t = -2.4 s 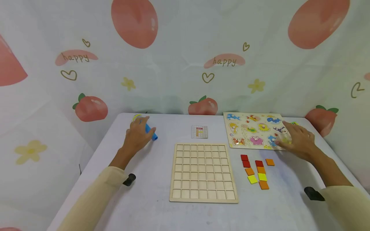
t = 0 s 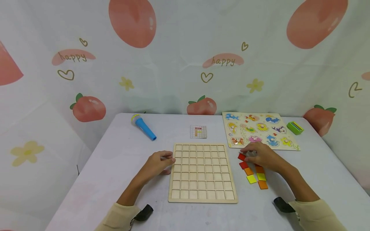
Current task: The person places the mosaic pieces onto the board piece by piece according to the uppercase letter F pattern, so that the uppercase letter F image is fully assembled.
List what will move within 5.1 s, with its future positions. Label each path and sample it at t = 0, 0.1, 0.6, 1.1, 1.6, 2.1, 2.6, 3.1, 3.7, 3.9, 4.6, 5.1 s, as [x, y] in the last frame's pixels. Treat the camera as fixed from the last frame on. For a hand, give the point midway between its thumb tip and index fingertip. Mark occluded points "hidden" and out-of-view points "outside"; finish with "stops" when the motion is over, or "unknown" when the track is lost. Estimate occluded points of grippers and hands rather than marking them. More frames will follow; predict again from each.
red square mosaic tile: [242, 157] [242, 157] [242, 156] [239, 155] [227, 153] [215, 153] [206, 152] [199, 153] [195, 153] stops
right hand: [240, 158] [240, 158] [241, 159] [237, 157] [226, 155] [214, 154] [204, 154] [197, 155] [193, 155] [192, 155] [191, 155] [197, 154]

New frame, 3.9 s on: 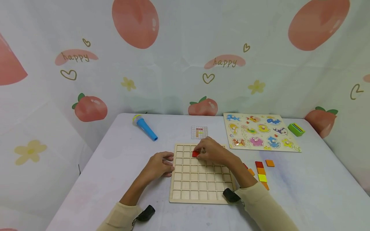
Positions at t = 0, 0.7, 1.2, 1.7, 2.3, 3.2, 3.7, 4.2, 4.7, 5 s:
right hand: [193, 156] [192, 156] [198, 154] [213, 155] [232, 157] [256, 161] [260, 164] [258, 165] stops

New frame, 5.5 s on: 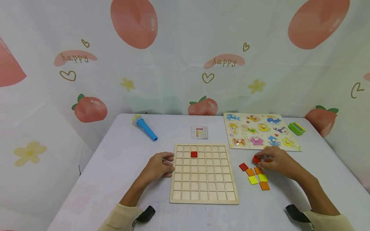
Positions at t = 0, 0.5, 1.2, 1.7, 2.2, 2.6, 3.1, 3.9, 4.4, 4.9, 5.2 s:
red square mosaic tile: [257, 160] [246, 157] [233, 154] [224, 153] [217, 153] [212, 153] [206, 152] [202, 153] stops
right hand: [255, 163] [245, 159] [232, 156] [223, 155] [216, 154] [210, 154] [204, 155] [201, 155] [200, 155] [199, 156] [202, 155]

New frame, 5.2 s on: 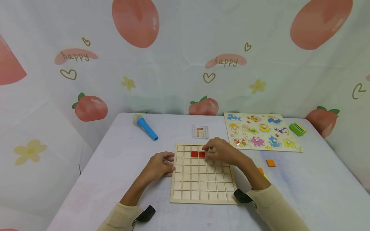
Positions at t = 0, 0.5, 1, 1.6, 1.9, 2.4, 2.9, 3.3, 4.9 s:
red square mosaic tile: [244, 167] [244, 167] [244, 167] [244, 167] [244, 167] [243, 167] [244, 167] [244, 167] [223, 156]
right hand: [203, 155] [213, 157] [224, 159] [236, 164] [239, 166] [241, 168] [241, 170] [241, 170] [221, 158]

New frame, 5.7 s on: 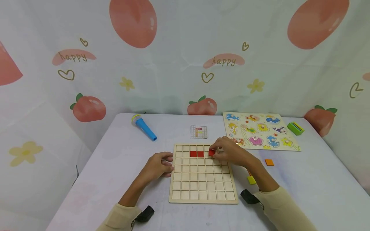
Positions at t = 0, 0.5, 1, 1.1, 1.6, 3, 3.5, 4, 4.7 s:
right hand: [210, 155] [206, 155] [206, 155] [206, 156] [206, 155] [242, 161] [258, 163] [266, 165] [269, 166]

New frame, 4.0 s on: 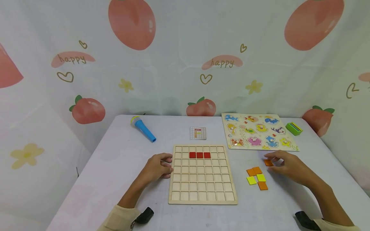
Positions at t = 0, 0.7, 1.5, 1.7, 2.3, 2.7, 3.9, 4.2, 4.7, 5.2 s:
orange square mosaic tile: [268, 163] [268, 165] [266, 164] [264, 163] [251, 160] [239, 158] [217, 156] [211, 155] [204, 155] [199, 158]
right hand: [265, 165] [268, 166] [266, 166] [263, 165] [250, 163] [239, 159] [215, 158] [209, 158] [201, 158] [196, 160]

